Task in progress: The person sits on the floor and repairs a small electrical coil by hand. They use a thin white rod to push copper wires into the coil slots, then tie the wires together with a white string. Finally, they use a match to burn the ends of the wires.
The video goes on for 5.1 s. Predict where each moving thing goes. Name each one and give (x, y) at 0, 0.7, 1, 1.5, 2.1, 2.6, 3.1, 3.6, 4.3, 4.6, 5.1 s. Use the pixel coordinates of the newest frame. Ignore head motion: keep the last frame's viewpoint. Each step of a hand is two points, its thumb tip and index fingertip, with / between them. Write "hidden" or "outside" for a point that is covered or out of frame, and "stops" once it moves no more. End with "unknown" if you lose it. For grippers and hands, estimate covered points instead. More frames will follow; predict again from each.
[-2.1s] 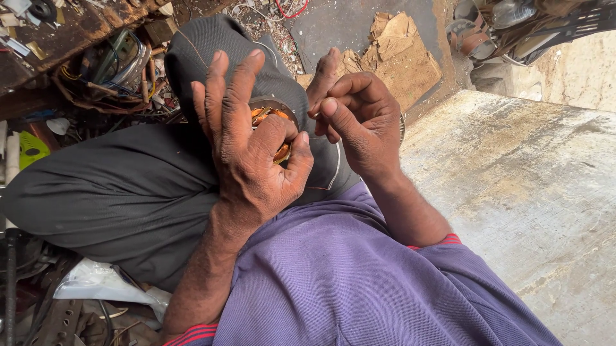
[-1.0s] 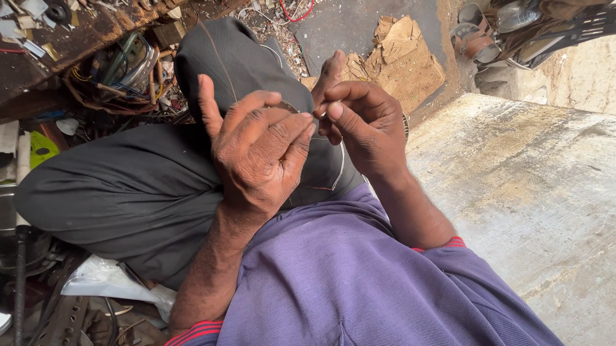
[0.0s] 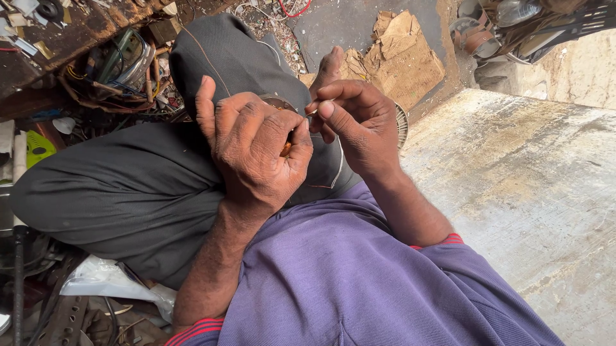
motor stator with copper coils: (279, 125) (273, 125) (268, 127) (270, 133) (268, 132) (269, 132) (271, 132) (262, 124) (264, 140) stops
thin white wire sleeve: (314, 112) (299, 113) (294, 109) (285, 110) (299, 99) (301, 106) (298, 112) (289, 130) (287, 113) (286, 113) (277, 128)
left hand: (306, 120)/(296, 124) (296, 119)/(287, 118) (293, 116)/(283, 111) (275, 115)/(269, 118) (274, 115)/(269, 122) (273, 117)/(269, 121) (274, 117)/(267, 121) (288, 124)/(281, 122) (228, 135)/(216, 124) (268, 130)/(262, 123) (246, 128)/(248, 111)
right hand: (328, 108)/(325, 94) (317, 108)/(313, 94) (312, 106)/(310, 91) (302, 107)/(300, 91) (304, 108)/(314, 66) (302, 113)/(306, 101) (308, 116)/(308, 96) (312, 131)/(313, 118) (328, 94)/(329, 92) (329, 95)/(329, 94) (322, 117)/(325, 113)

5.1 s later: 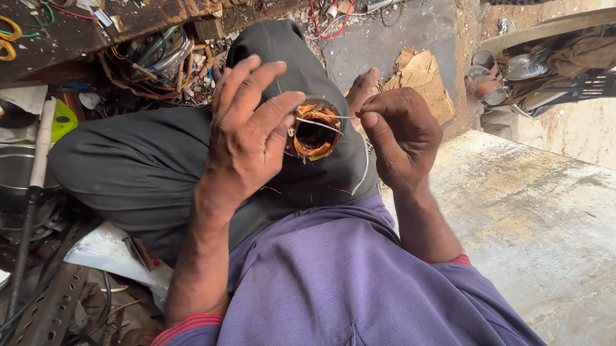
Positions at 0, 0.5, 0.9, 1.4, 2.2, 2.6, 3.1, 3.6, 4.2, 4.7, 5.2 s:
thin white wire sleeve: (333, 116) (337, 108) (336, 98) (336, 98) (328, 102) (326, 105) (324, 108) (317, 114) (309, 120) (317, 121) (308, 124)
left hand: (294, 115)/(301, 99) (248, 131)/(233, 115) (286, 134)/(280, 136) (258, 146)/(256, 143) (268, 134)/(263, 124) (330, 114)/(334, 101) (311, 125)/(318, 113) (330, 131)/(344, 121) (293, 116)/(294, 92) (312, 147)/(307, 135) (310, 149)/(312, 137)
right hand: (369, 116)/(371, 113) (378, 105)/(382, 105) (380, 111)/(387, 98) (310, 158)/(317, 150) (351, 102)/(353, 88) (342, 115)/(345, 105) (350, 114)/(352, 113) (315, 147)/(323, 138) (327, 143)/(327, 135) (336, 143)/(337, 139) (325, 153)/(325, 156)

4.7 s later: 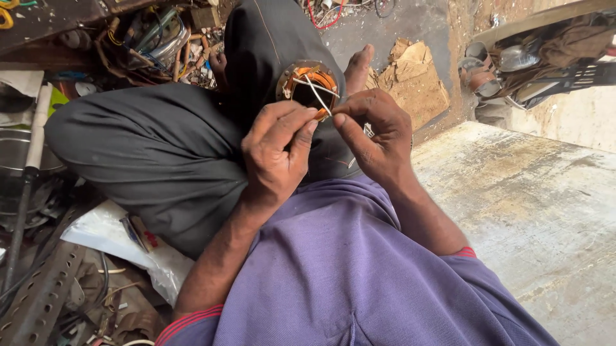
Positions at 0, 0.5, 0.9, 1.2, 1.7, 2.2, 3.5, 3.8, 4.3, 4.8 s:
thin white wire sleeve: (319, 96) (310, 98) (310, 96) (314, 93) (315, 88) (314, 90) (292, 89) (294, 95) (286, 97) (281, 96)
left hand: (314, 120)/(309, 106) (311, 124)/(314, 111) (316, 124)/(314, 109) (315, 127)/(315, 108) (293, 122)/(286, 110) (320, 120)/(317, 112) (272, 98)/(269, 97) (276, 101)/(273, 102) (261, 107)/(262, 106) (265, 106)/(265, 104)
right hand: (337, 119)/(338, 114) (327, 129)/(327, 130) (326, 129)/(323, 127) (334, 119)/(337, 115) (340, 107)/(342, 107) (339, 109)/(338, 109) (315, 106)/(316, 104) (306, 127)/(305, 119) (274, 132)/(275, 124) (275, 148)/(267, 125)

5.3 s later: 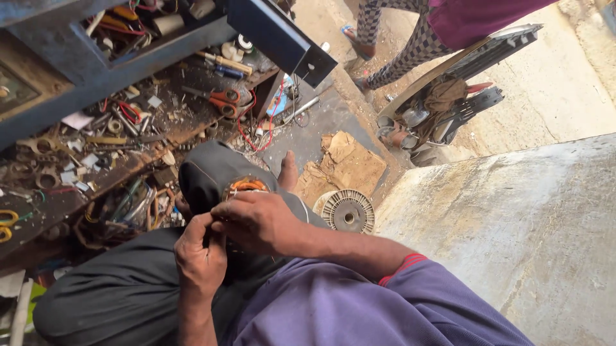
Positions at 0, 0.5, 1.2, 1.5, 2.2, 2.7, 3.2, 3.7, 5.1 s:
thin white wire sleeve: (226, 206) (227, 210) (226, 201) (227, 198) (233, 192) (238, 187) stops
left hand: (222, 221)/(218, 218) (219, 216)/(211, 206) (204, 223)/(190, 212) (224, 232)/(206, 218) (227, 225)/(223, 217) (195, 221)/(191, 213) (215, 211)/(215, 217) (223, 214)/(218, 213) (209, 221)/(217, 212)
right hand: (220, 229)/(216, 213) (234, 231)/(235, 220) (236, 236)/(229, 221) (265, 204)/(261, 194) (238, 217)/(226, 211) (233, 214)/(236, 209) (231, 213)/(239, 210) (234, 210)/(241, 209) (236, 208)/(236, 205)

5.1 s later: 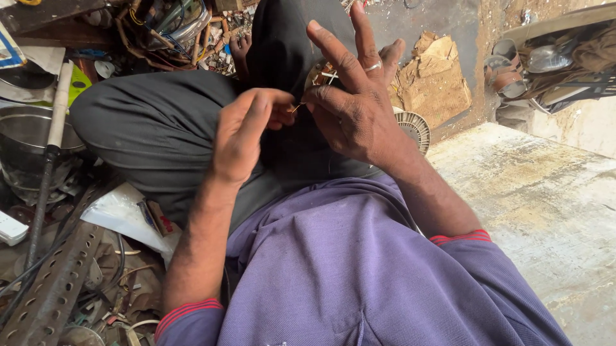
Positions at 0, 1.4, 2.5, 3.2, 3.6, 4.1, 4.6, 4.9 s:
motor stator with copper coils: (326, 81) (326, 81) (326, 81) (326, 81) (340, 95) (335, 92) (347, 78) (335, 89)
thin white wire sleeve: (331, 80) (318, 92) (324, 85) stops
left hand: (281, 109)/(292, 102) (290, 111)/(284, 108) (304, 22)/(301, 20) (270, 32)/(279, 8) (331, 98)/(334, 76) (330, 76)/(327, 69) (334, 123)/(327, 93) (336, 107)/(328, 98)
right hand: (311, 105)/(313, 102) (369, 101)/(373, 97) (364, 122)/(367, 114) (379, 88)/(384, 62) (350, 106)/(365, 63) (353, 80)/(366, 78) (359, 91)/(367, 44) (340, 75)/(331, 46)

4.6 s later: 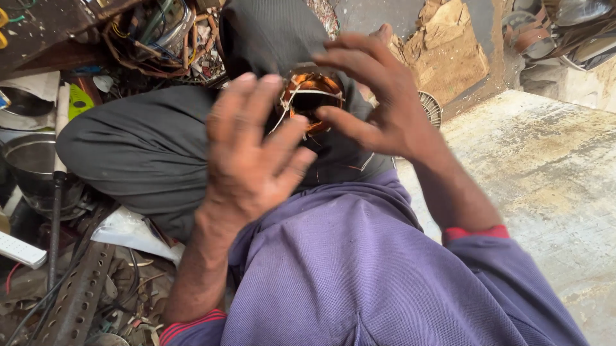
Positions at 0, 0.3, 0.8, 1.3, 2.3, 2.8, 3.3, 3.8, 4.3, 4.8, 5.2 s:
left hand: (303, 145)/(290, 117) (309, 123)/(300, 115) (279, 120)/(271, 100) (288, 93)/(283, 77) (302, 145)/(294, 134) (302, 147)/(296, 146) (322, 192)/(314, 187) (338, 220)/(331, 206) (246, 63)/(242, 49) (233, 21)/(234, 35) (267, 43)/(266, 37)
right hand: (322, 111)/(322, 62) (308, 90)/(294, 61) (334, 95)/(329, 61) (338, 94)/(342, 58) (334, 129)/(344, 123) (352, 111)/(357, 104) (400, 99)/(411, 94) (347, 143)/(343, 142) (363, 109)/(364, 103) (425, 97)/(421, 95) (433, 96)/(430, 97)

